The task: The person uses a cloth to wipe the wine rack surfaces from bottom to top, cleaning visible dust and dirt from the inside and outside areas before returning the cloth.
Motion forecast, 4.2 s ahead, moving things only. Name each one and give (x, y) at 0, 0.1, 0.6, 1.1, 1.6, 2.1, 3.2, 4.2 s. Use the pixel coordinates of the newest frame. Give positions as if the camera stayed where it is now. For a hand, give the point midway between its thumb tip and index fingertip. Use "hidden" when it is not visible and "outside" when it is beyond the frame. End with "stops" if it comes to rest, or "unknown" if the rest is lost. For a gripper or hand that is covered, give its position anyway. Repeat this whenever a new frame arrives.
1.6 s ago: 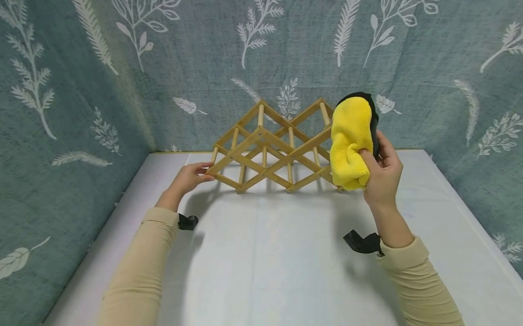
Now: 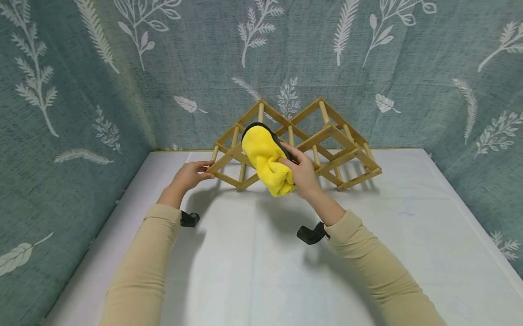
yellow and black cloth: (268, 159) (275, 155) (270, 157) (249, 177) (286, 156) (368, 145) (361, 167) (366, 171)
right hand: (272, 150) (281, 145) (274, 149) (249, 166) (292, 148) (372, 142) (362, 160) (366, 167)

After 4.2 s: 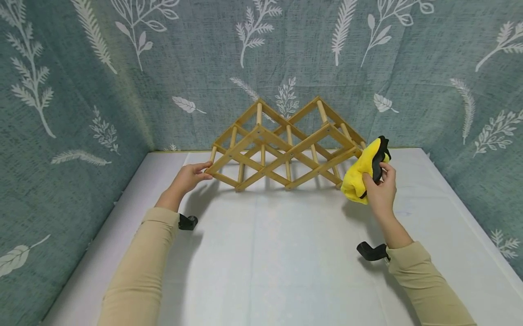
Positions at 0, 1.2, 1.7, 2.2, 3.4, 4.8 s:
yellow and black cloth: (365, 171) (342, 156) (337, 147) (356, 161) (349, 179) (327, 192)
right hand: (365, 166) (339, 152) (340, 147) (356, 159) (352, 175) (328, 183)

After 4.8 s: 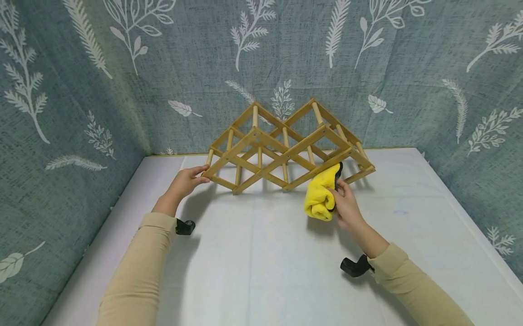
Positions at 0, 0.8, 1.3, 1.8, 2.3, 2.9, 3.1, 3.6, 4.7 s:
yellow and black cloth: (324, 193) (327, 198) (312, 195) (307, 190) (293, 180) (297, 196) (308, 199) (297, 182) (270, 166)
right hand: (325, 184) (326, 189) (311, 184) (308, 180) (293, 169) (298, 185) (307, 188) (296, 171) (269, 153)

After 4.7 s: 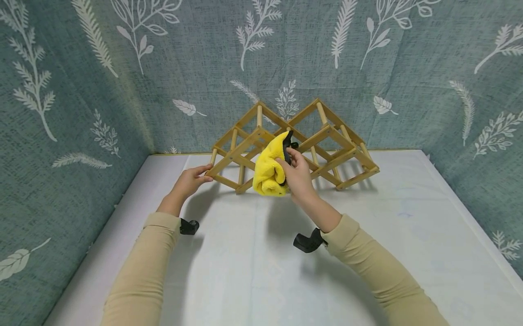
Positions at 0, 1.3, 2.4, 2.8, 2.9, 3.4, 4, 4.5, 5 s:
yellow and black cloth: (274, 166) (287, 177) (269, 166) (293, 202) (300, 206) (305, 206) (281, 198) (269, 196) (276, 210)
right hand: (273, 153) (287, 164) (269, 155) (289, 188) (295, 193) (300, 195) (278, 187) (267, 184) (272, 197)

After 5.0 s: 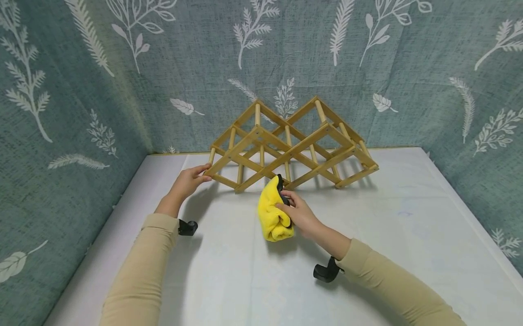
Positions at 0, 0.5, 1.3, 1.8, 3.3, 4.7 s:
yellow and black cloth: (275, 209) (278, 200) (264, 201) (245, 185) (241, 198) (222, 208)
right hand: (271, 197) (276, 189) (260, 188) (243, 171) (238, 184) (221, 194)

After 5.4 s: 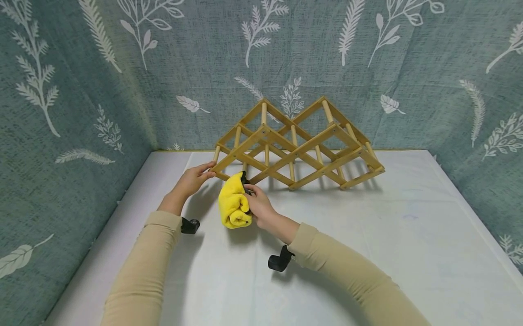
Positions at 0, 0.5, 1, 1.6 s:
yellow and black cloth: (235, 201) (282, 213) (343, 214) hidden
right hand: (236, 189) (274, 199) (333, 204) unknown

